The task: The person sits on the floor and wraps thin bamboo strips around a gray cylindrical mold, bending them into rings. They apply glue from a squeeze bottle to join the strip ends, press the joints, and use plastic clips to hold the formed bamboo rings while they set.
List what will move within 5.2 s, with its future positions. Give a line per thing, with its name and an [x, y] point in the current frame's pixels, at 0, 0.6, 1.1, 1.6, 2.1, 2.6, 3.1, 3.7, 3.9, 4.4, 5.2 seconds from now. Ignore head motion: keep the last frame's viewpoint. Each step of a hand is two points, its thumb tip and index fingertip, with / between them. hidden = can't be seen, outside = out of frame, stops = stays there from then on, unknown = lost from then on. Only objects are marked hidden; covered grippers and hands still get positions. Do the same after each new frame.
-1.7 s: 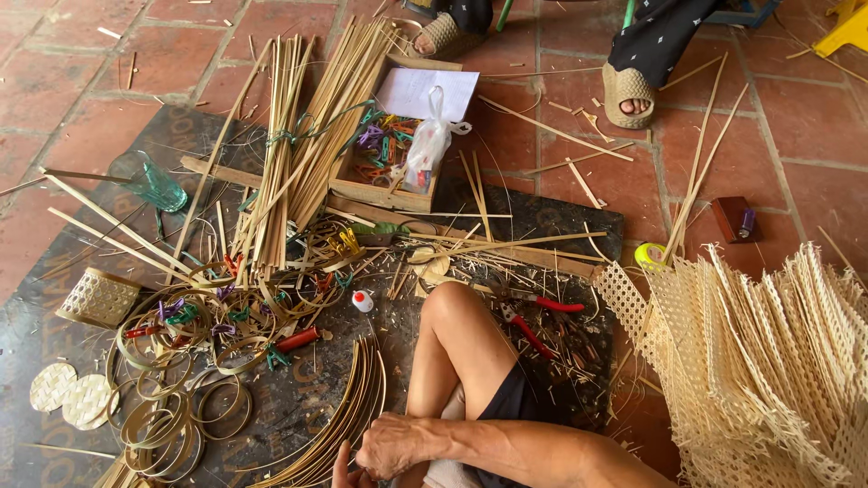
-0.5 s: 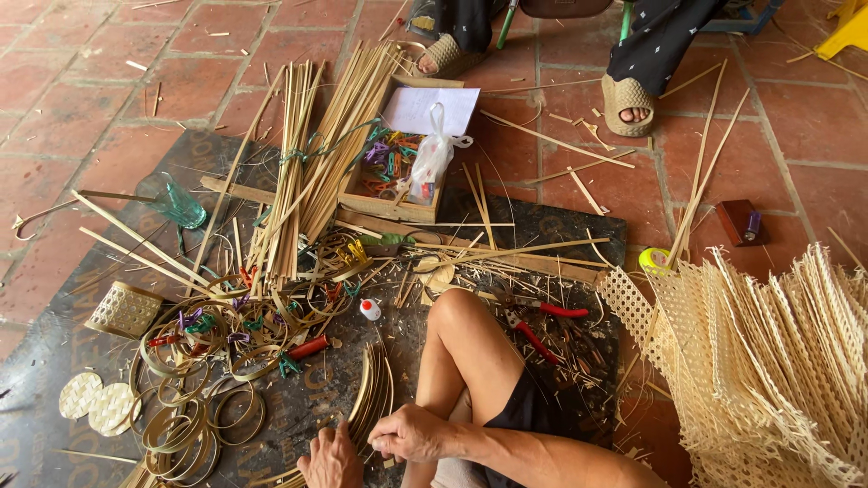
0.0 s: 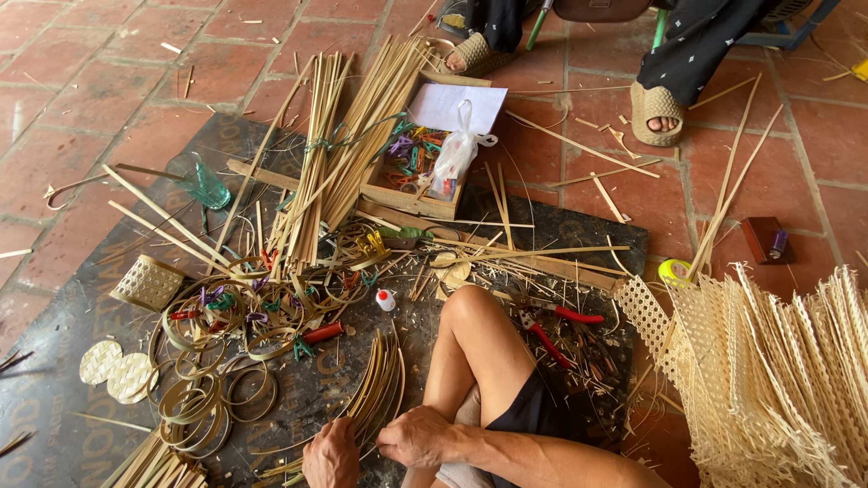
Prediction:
thin curved bamboo strip: hidden hidden [402, 386] [422, 384] [422, 397] [429, 443] [410, 478] outside outside outside outside
left hand: [350, 423]/[348, 421] [338, 416]/[338, 409] [388, 417]/[382, 410] [351, 449]/[353, 444] [313, 411]/[309, 395] [321, 437]/[313, 420] outside/[363, 482] outside outside outside outside
right hand: [380, 453]/[384, 450] [373, 411]/[373, 419] [409, 331]/[411, 301] [445, 294]/[445, 271] [448, 308]/[443, 282] [445, 352]/[434, 329] [422, 427]/[409, 423] [440, 477]/[429, 473] outside outside outside

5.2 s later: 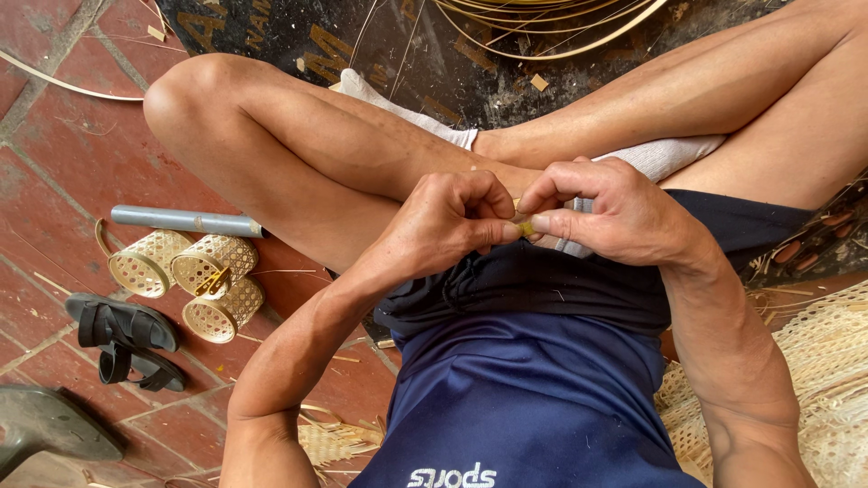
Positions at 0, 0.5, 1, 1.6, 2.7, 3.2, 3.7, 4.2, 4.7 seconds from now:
thin curved bamboo strip: [522, 221] [520, 227] [517, 218] [520, 202] [549, 161] [617, 173] [580, 229] [562, 171] [542, 181]
left hand: [518, 230]/[505, 225] [509, 238]/[512, 231] [506, 240]/[515, 225] [514, 230]/[520, 208] [540, 216]/[538, 200] [613, 288]/[597, 263] [603, 339]/[578, 325] [561, 233]/[558, 195] [543, 241]/[543, 202]
right hand: [537, 229]/[528, 210] [532, 244]/[533, 224] [535, 233]/[533, 218] [536, 219]/[537, 200] [556, 203]/[544, 200] [655, 257]/[630, 249] [641, 295]/[622, 302] [569, 216]/[557, 213] [537, 231]/[531, 229]

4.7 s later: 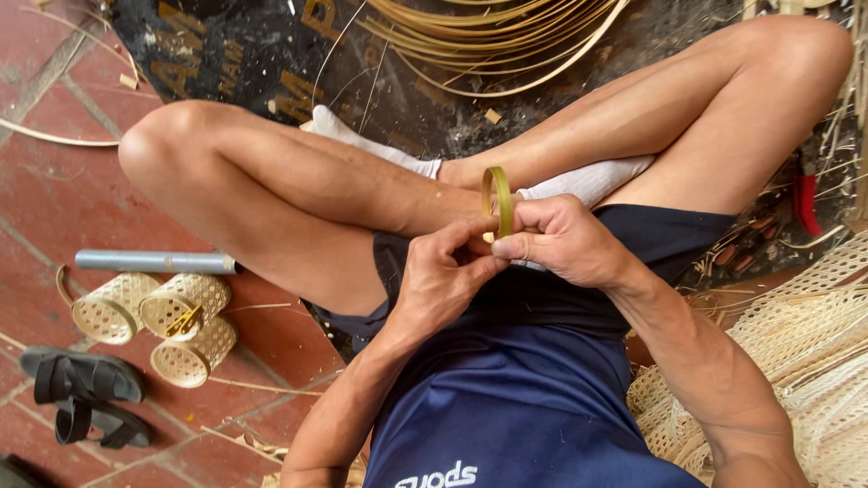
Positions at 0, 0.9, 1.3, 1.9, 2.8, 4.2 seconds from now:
thin curved bamboo strip: [499, 202] [477, 143] [496, 79] [518, 81] [530, 91] [475, 86]
white glue squeeze bottle with red cap: hidden hidden hidden [667, 104] [666, 112] outside
left hand: [504, 255]/[501, 220] [490, 199]/[484, 155] [512, 146]/[501, 90] [536, 146]/[531, 88] [542, 155]/[541, 99] [482, 128]/[475, 89]
right hand: [498, 247]/[493, 246] [644, 5]/outside unknown

